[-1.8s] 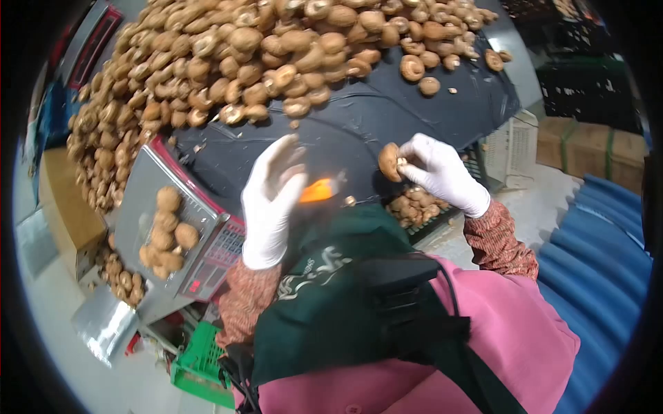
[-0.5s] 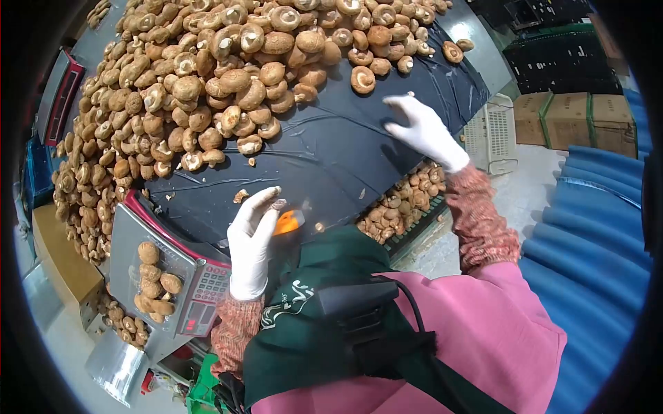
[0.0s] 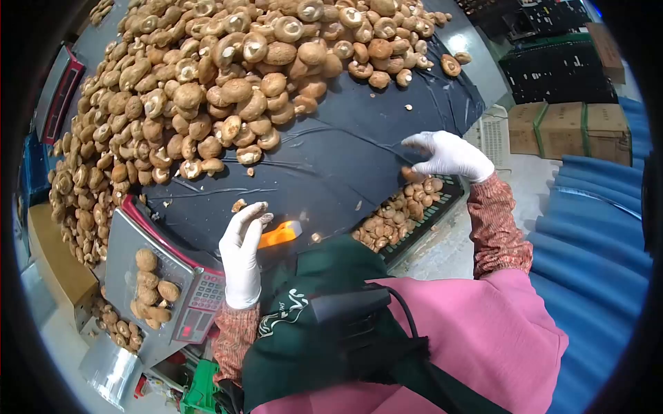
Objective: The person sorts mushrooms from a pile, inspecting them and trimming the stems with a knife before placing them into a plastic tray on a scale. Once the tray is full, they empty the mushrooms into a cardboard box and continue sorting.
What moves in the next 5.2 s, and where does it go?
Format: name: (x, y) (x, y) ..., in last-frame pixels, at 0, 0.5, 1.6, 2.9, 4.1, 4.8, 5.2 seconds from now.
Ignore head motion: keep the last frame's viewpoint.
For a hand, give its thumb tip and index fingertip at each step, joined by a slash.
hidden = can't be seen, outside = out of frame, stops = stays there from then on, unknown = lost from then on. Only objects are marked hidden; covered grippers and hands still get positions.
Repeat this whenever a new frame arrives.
small brown mushroom: (379, 80) (394, 90) hidden hidden hidden hidden hidden
round brown mushroom: hidden hidden hidden (295, 192) (298, 202) (269, 219) (211, 270)
large mushroom with thick stem: hidden hidden hidden (389, 69) (392, 84) (335, 125) (229, 176)
left hand: (258, 221)/(261, 205) (254, 221)/(257, 207) (257, 218)/(263, 207) (301, 199)/(296, 178) (304, 209)/(300, 185) (281, 236)/(265, 201) (225, 282)/(201, 251)
right hand: (415, 160)/(407, 142) (388, 97)/(398, 81) (409, 93)/(417, 76) (399, 76)/(398, 61) (419, 82)/(379, 77) (358, 152)/(317, 93) (250, 155)/(217, 171)

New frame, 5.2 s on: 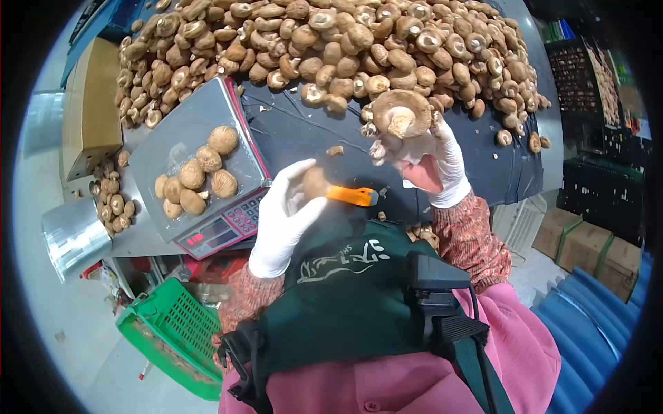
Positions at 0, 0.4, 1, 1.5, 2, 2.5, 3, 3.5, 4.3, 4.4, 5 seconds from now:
round brown mushroom: (315, 183) (310, 180) (293, 219) (305, 224) (310, 220) (342, 209) (364, 199) (340, 215) (344, 206) (351, 202) (362, 200)
large mushroom with thick stem: (401, 115) (402, 119) (341, 154) (350, 178) (353, 172) hidden hidden hidden hidden hidden hidden
small tan mushroom: (503, 138) (503, 138) (503, 138) (503, 138) (503, 138) (503, 138) (515, 134) (491, 127) hidden hidden hidden
mushroom with pale underside: hidden hidden hidden hidden hidden hidden hidden hidden hidden (481, 94) (504, 91)
left hand: (326, 201)/(314, 161) (319, 198)/(307, 160) (296, 233)/(291, 185) (303, 236)/(308, 188) (303, 230)/(308, 177) (339, 224)/(349, 170) (357, 215)/(374, 165) (337, 229)/(346, 181) (340, 221)/(351, 171) (345, 217)/(358, 168) (360, 218)/(371, 170)
right hand: (438, 112)/(386, 105) (440, 111)/(387, 107) (369, 133)/(326, 131) (361, 149)/(331, 157) (372, 143)/(339, 155) (485, 191)/(487, 182) (521, 142)/(523, 122) (519, 133)/(487, 106) (475, 122)/(481, 110) (471, 95)/(481, 82) (524, 108)/(503, 85)

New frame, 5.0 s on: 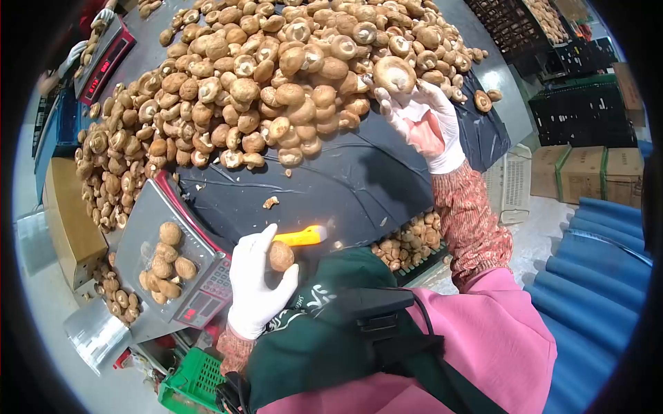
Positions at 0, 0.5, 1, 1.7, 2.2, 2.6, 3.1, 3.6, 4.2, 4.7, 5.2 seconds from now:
round brown mushroom: (280, 256) (248, 273) (209, 297) (157, 301) (162, 298) (152, 294) (144, 283) (143, 282) (148, 268) (146, 262) (146, 262)
mushroom with pale underside: (395, 76) (234, 189) (203, 293) (378, 248) hidden hidden hidden hidden hidden hidden hidden
broad brown mushroom: hidden hidden hidden hidden hidden (288, 95) (262, 104) (175, 212) hidden hidden hidden
left hand: (288, 269)/(274, 228) (260, 285)/(219, 256) (193, 314)/(209, 274) (165, 308)/(145, 303) (169, 302)/(150, 298) (159, 301)/(138, 296) (150, 288)/(128, 282) (149, 288)/(127, 285) (152, 278)/(134, 272) (141, 283)/(131, 270) (126, 321)/(119, 312)
right hand: (426, 81)/(392, 69) (250, 206)/(230, 169) (219, 309)/(183, 268) (383, 257)/(373, 237) (374, 233)/(377, 216) (274, 103)/(293, 75) (286, 100)/(261, 91) (189, 231)/(171, 188) (181, 277)/(170, 277) (203, 226)/(188, 222) (223, 209)/(211, 204)

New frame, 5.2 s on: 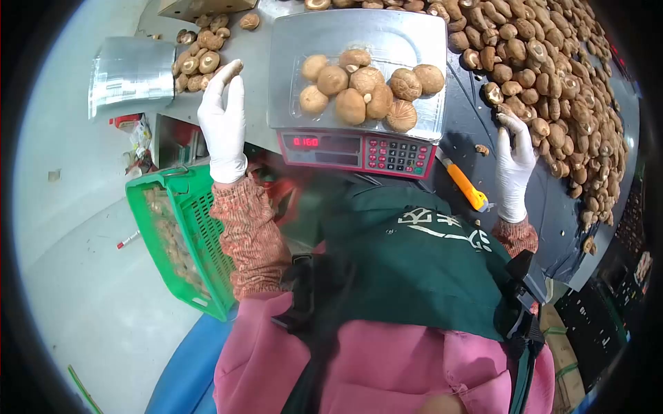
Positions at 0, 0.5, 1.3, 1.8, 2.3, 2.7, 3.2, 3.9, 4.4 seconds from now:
golden brown mushroom: hidden hidden (565, 91) (571, 108) (543, 233) hidden hidden hidden hidden
plump tan mushroom: hidden hidden hidden hidden (560, 138) (570, 151) (580, 159) (448, 114) (451, 104)
left hand: (238, 80)/(237, 63) (265, 99)/(254, 79) (420, 93)/(418, 53) (417, 88)/(415, 41) (413, 98)/(413, 55) (415, 97)/(416, 57) (414, 97)/(416, 58) (352, 116)/(312, 66) (396, 130)/(387, 88)
right hand: (500, 130)/(499, 117) (502, 138)/(502, 129) (570, 86)/(559, 89) (585, 133)/(571, 107) (543, 239)/(548, 223) (558, 155)/(572, 146) (597, 179)/(585, 155) (451, 140)/(461, 103) (450, 121)/(469, 86)

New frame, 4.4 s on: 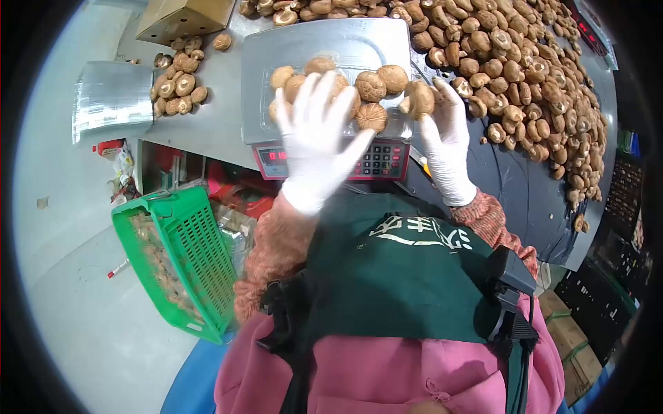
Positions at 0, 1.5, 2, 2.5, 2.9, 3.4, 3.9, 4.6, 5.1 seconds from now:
round brown mushroom: (320, 66) (320, 66) (274, 38) hidden hidden hidden hidden hidden hidden
plump tan mushroom: (417, 100) (394, 108) (345, 66) outside outside hidden hidden hidden hidden
clear plastic tray of mushrooms: (341, 95) (341, 95) (295, 64) outside outside stops
empty clear plastic tray: hidden hidden hidden hidden hidden (111, 105) (322, 73) (351, 71) (351, 71)
large brown mushroom: hidden hidden hidden hidden hidden hidden hidden (579, 126) (580, 152)
left hand: (365, 131)/(352, 91) (256, 128)/(258, 119) (222, 99)/(224, 94) (143, 31)/(147, 29) (89, 125)/(83, 125) (87, 117)/(87, 114) (284, 124)/(286, 115) (488, 146)/(501, 131) (580, 150)/(577, 131)
right hand: (417, 116)/(433, 80) (420, 127)/(418, 114) (364, 79)/(365, 69) outside outside (517, 119)/(514, 105) (511, 203)/(511, 189) (571, 136)/(582, 129) (576, 159)/(588, 148)

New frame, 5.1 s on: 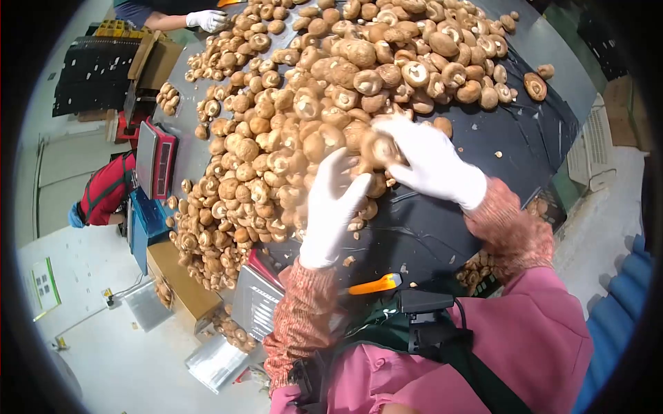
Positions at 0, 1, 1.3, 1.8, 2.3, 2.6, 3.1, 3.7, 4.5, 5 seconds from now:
large brown mushroom: (380, 149) (315, 93) (331, 112) (336, 124) (339, 130) hidden hidden hidden hidden hidden
mushroom with cracked cap: hidden (380, 95) (385, 105) (382, 117) (388, 123) (460, 150) (374, 204) (378, 200) (378, 220) (393, 222)
brown mushroom with white stem: hidden hidden hidden hidden hidden hidden (353, 57) (407, 67) (504, 191) hidden
left hand: (364, 176)/(347, 151) (323, 110)/(303, 81) (324, 130)/(322, 94) (354, 146)/(311, 99) (350, 152)/(320, 113) (445, 224)/(443, 187) (365, 180)/(385, 185) (375, 176)/(392, 182) (374, 197)/(391, 204) (397, 201)/(410, 208)
right hand: (392, 158)/(379, 126) (381, 111)/(385, 82) (390, 124)/(385, 85) (386, 139)/(381, 95) (393, 145)/(387, 98) (468, 171)/(454, 123) (356, 68)/(348, 40) (426, 78)/(411, 66) (510, 181)/(503, 157) (498, 43)/(504, 37)

